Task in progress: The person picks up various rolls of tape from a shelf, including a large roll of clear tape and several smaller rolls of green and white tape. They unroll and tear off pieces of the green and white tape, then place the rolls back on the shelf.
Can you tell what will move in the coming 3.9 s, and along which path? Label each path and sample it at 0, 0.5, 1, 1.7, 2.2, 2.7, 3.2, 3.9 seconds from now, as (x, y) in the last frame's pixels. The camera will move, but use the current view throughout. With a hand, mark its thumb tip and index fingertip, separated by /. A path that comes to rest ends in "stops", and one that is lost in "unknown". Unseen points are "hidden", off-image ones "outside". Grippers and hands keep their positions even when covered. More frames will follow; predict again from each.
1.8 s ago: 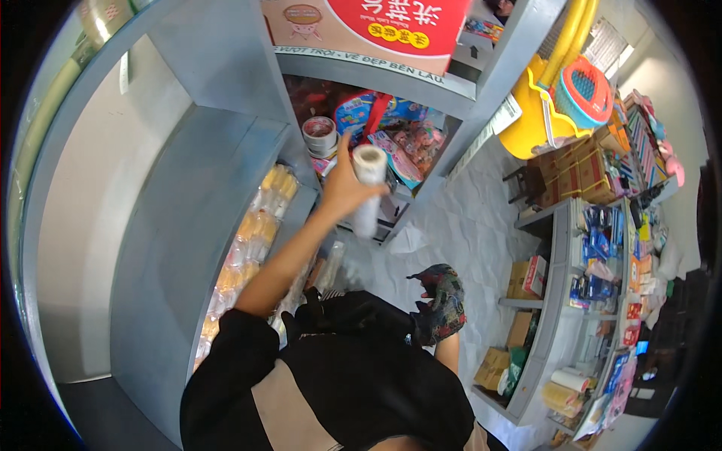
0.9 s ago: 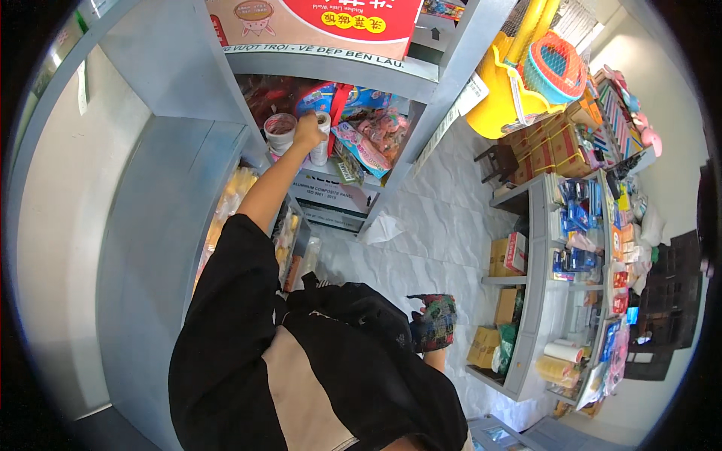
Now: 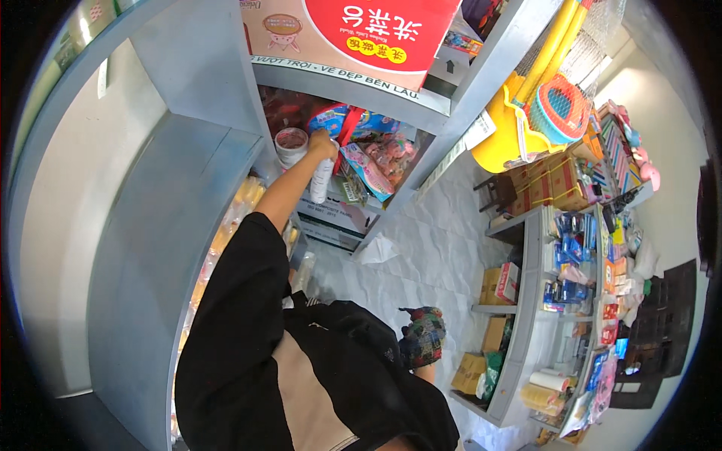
short stack of white tape rolls: (323, 173) (327, 158) stops
plastic-wrapped stack of clear yellowish tape: hidden hidden hidden hidden hidden hidden (441, 192) (435, 410)
dark plaid cloth: (422, 336) (421, 339) (418, 334) (404, 298) (395, 309) (410, 317) (439, 345) hidden
left hand: (332, 158)/(323, 136) (335, 150)/(332, 132) (328, 158)/(323, 134) outside unknown
right hand: (409, 330)/(411, 320) (410, 328)/(412, 318) (402, 326)/(409, 318) (379, 288)/(384, 278) (370, 286)/(373, 275) (392, 302)/(396, 291) (422, 337)/(429, 327) unknown

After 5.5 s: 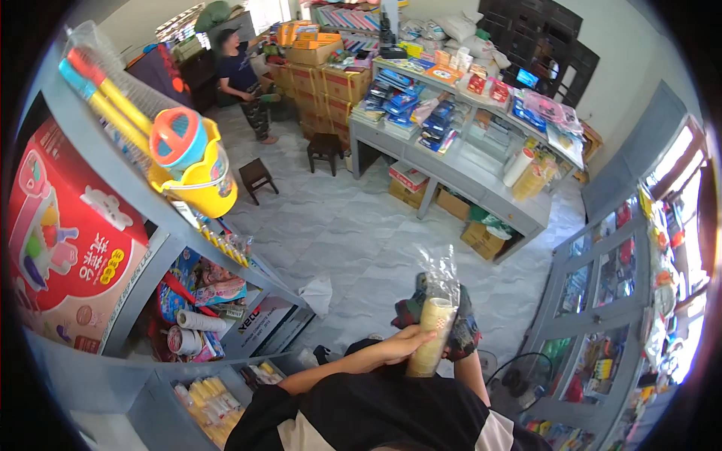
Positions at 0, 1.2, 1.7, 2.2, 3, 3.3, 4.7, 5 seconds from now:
plastic-wrapped stack of clear yellowish tape: (430, 336) (428, 335) (417, 329) (418, 333) (399, 329) (385, 306) (368, 324) (286, 336)
dark plaid cloth: hidden hidden hidden hidden hidden (416, 294) (399, 301) (364, 318)
left hand: (433, 332)/(446, 337) (432, 331)/(441, 329) (419, 323)/(431, 321) (423, 331)/(431, 327) (409, 323)/(413, 320) (389, 293)/(393, 290) (381, 332)/(365, 305) (305, 339)/(279, 326)

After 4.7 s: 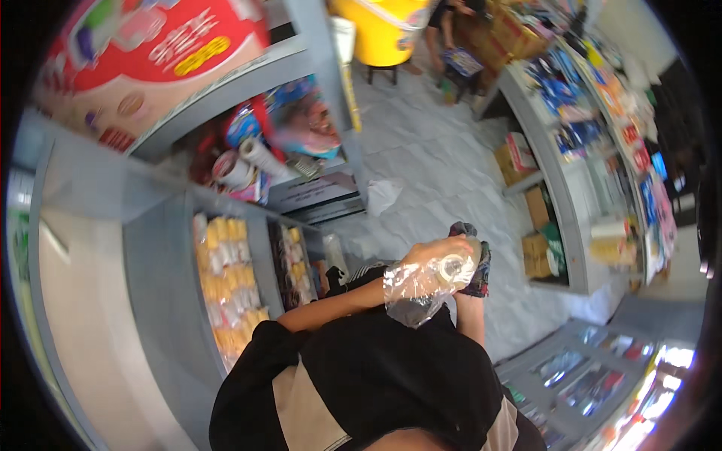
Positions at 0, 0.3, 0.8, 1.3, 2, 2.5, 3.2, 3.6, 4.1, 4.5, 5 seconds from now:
plastic-wrapped stack of clear yellowish tape: (449, 268) (356, 230) (269, 221) (276, 181) (283, 202) (275, 225) (272, 170) (269, 163) stops
dark plaid cloth: (474, 262) (437, 256) (444, 259) (452, 267) (396, 221) (415, 243) (431, 263) (432, 257) (435, 261) (434, 259) (421, 244)
left hand: (457, 286)/(464, 251) (381, 245)/(361, 215) (283, 222)/(269, 219) (291, 174)/(270, 173) (291, 199)/(276, 198) (285, 220)/(270, 219) (279, 161)/(258, 167) (277, 155)/(256, 157) (280, 155)/(252, 164) (289, 165)/(267, 170) (279, 175)/(273, 172)
right hand: (482, 241)/(467, 234) (418, 261)/(419, 245) (427, 261)/(426, 248) (437, 263)/(436, 254) (384, 231)/(380, 224) (398, 250)/(397, 244) (414, 261)/(411, 259) (416, 254)/(413, 250) (418, 259)/(415, 254) (419, 257)/(415, 254) (393, 245)/(390, 241)

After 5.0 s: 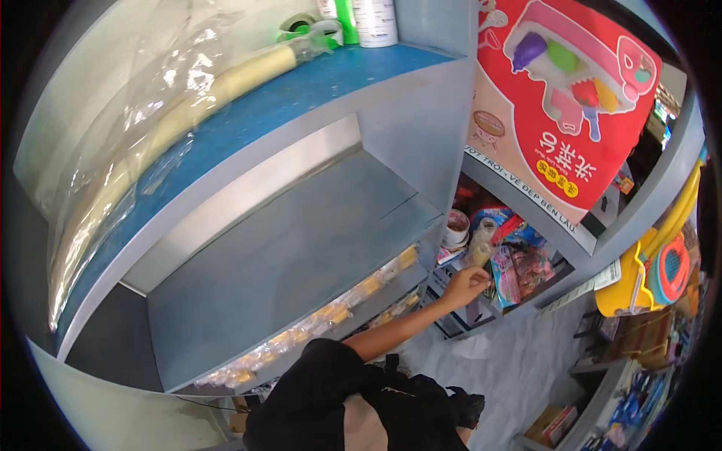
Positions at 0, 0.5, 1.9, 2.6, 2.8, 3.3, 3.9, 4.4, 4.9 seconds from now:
tall stack of white printed tape rolls: (376, 20) outside (479, 203) outside outside outside outside (456, 449) outside
dark plaid cloth: (465, 407) (462, 380) (490, 424) outside outside outside outside outside outside
left hand: (486, 281)/(483, 274) outside (521, 298)/(523, 264) outside outside outside outside outside outside
right hand: (454, 387)/(456, 383) (452, 376)/(453, 371) (474, 415)/(496, 401) outside outside outside outside outside outside

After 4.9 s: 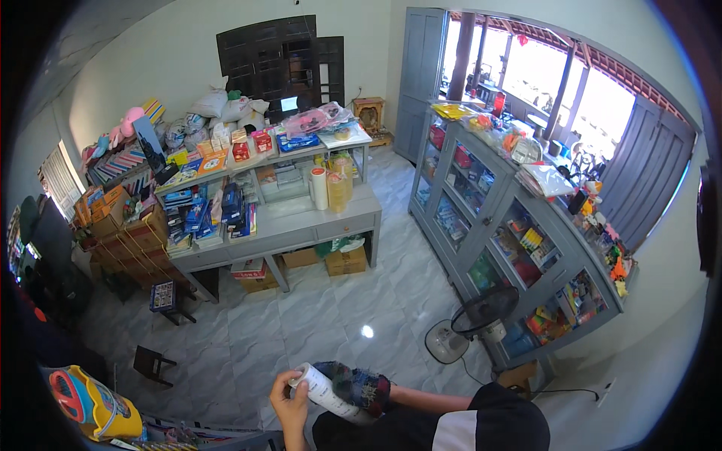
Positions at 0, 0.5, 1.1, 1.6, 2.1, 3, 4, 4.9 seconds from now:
tall stack of white printed tape rolls: (332, 396) (289, 385) (310, 404) (296, 432) outside hidden hidden hidden
dark plaid cloth: (357, 387) (354, 395) (340, 351) (291, 408) (301, 406) (309, 408) (299, 416) (286, 446)
left hand: (304, 380)/(297, 374) (250, 371)/(241, 364) (334, 406)/(298, 386) (327, 424)/(286, 414) (293, 444)/(262, 437) unknown
right hand: (343, 403)/(332, 384) (350, 399)/(343, 378) (318, 390)/(306, 372) (319, 423)/(301, 411) (318, 428)/(299, 418) (320, 427)/(301, 417) (308, 435)/(289, 433) outside

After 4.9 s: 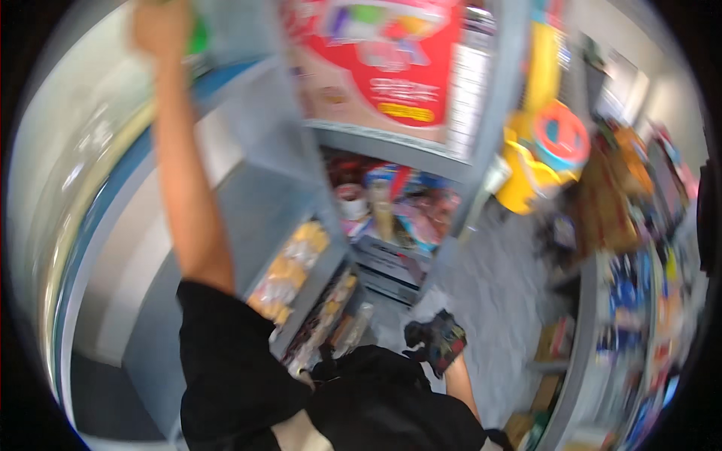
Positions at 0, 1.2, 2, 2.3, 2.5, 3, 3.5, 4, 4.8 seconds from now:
stack of bright green tape rolls: (194, 32) (531, 381) (506, 372) (490, 348) (469, 281) (464, 99) (474, 106) (464, 106) (464, 106)
dark plaid cloth: (435, 342) (517, 393) (519, 393) (491, 369) (460, 360) (467, 374) (467, 374) (466, 377) (382, 300)
left hand: outside/(132, 8) (498, 403)/(527, 352) (466, 380)/(492, 349) (482, 376)/(499, 326) (475, 310)/(470, 266) (479, 111)/(442, 78) (486, 115)/(455, 85) (471, 129)/(446, 101) (372, 322)/(390, 323)
right hand: (417, 349)/(418, 337) (529, 378)/(536, 361) (532, 378)/(534, 357) (495, 352)/(497, 336) (457, 348)/(464, 335) (458, 365)/(467, 354) (459, 363)/(470, 356) (462, 369)/(469, 357) (372, 215)/(355, 202)

